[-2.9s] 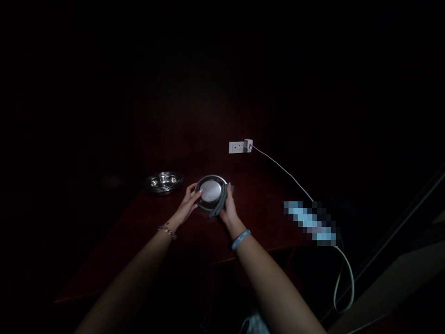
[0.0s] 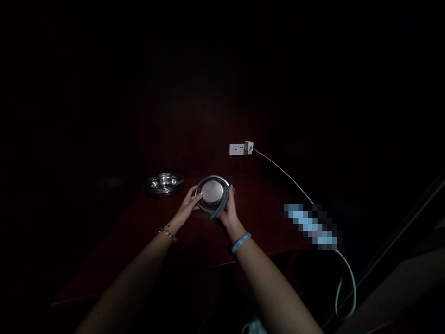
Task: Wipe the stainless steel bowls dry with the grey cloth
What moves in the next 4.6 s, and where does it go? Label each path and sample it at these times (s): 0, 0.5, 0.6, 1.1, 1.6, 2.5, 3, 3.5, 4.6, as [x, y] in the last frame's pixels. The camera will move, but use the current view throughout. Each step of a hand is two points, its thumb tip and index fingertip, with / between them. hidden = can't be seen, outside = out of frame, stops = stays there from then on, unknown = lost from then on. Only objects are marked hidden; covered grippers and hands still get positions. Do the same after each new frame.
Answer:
stainless steel bowl: [213, 195] [207, 199] [206, 200] [207, 202] [207, 202] [210, 201] [215, 198] [212, 196] [204, 199]
grey cloth: [222, 204] [220, 207] [219, 208] [221, 208] [221, 208] [224, 207] [227, 206] [221, 205] [215, 209]
left hand: [204, 192]/[201, 186] [202, 193]/[201, 186] [202, 193]/[202, 186] [201, 193]/[202, 185] [201, 193]/[201, 186] [204, 195]/[203, 185] [211, 201]/[203, 187] [204, 195]/[198, 186] [194, 188]/[197, 184]

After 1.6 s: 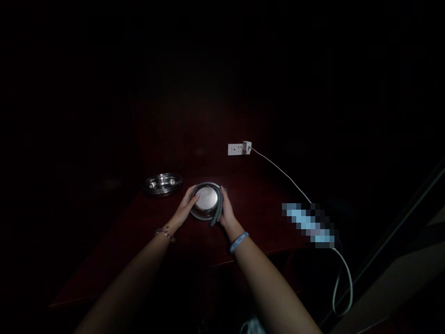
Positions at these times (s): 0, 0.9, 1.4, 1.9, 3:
left hand: [200, 193]/[200, 186] [202, 194]/[201, 185] [210, 201]/[201, 187] [203, 194]/[196, 186] [193, 188]/[195, 184]
right hand: [219, 185]/[210, 188] [223, 185]/[216, 189] [229, 185]/[219, 186] [225, 184]/[215, 186] [214, 184]/[206, 189]

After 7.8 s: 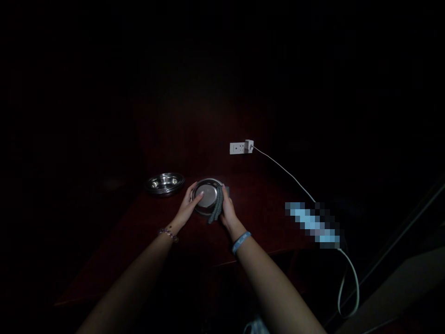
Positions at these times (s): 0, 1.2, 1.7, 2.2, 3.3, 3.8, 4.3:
stainless steel bowl: [207, 197] [213, 196] [211, 195] [203, 203] [210, 195] [206, 197] [200, 207]
left hand: [203, 193]/[199, 182] [204, 192]/[201, 186] [204, 194]/[200, 185] [197, 190]/[200, 185] [198, 189]/[200, 184] [194, 187]/[198, 184] [194, 187]/[200, 188]

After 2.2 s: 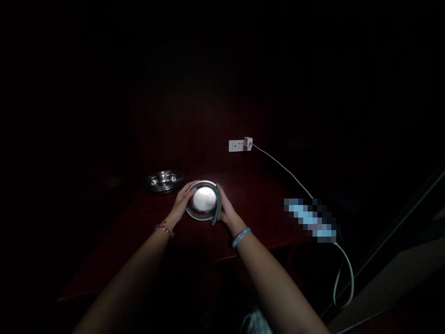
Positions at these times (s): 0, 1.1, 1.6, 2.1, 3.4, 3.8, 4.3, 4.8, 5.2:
stainless steel bowl: [202, 200] [209, 192] [205, 194] [200, 204] [210, 192] [208, 194] [202, 202] [202, 201] [212, 191]
left hand: [197, 187]/[199, 182] [198, 186]/[199, 182] [193, 184]/[197, 181] [193, 184]/[200, 185] [197, 185]/[199, 181] [194, 184]/[199, 181] [191, 182]/[201, 185] [188, 180]/[199, 181] [194, 183]/[199, 181]

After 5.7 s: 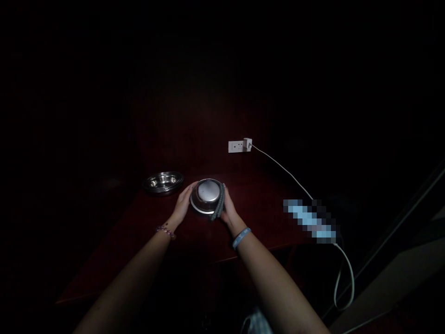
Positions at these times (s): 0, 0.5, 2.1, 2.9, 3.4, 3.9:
stainless steel bowl: [207, 196] [200, 209] [204, 201] [211, 194] [210, 194] [202, 205]
left hand: [194, 184]/[199, 183] [194, 184]/[203, 191] [193, 184]/[201, 185] [189, 181]/[198, 183] [194, 184]/[199, 183] [194, 183]/[202, 187]
right hand: [221, 180]/[210, 185] [208, 187]/[204, 194] [216, 182]/[209, 189] [224, 179]/[212, 183] [223, 179]/[213, 182] unknown

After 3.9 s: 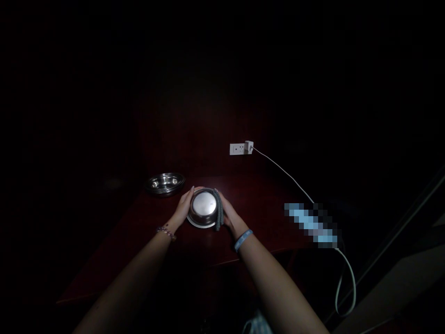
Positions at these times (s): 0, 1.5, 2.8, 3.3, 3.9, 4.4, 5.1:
left hand: [195, 185]/[203, 189] [193, 183]/[205, 191] [196, 186]/[205, 194] [197, 187]/[203, 187] [203, 191]/[203, 192] stops

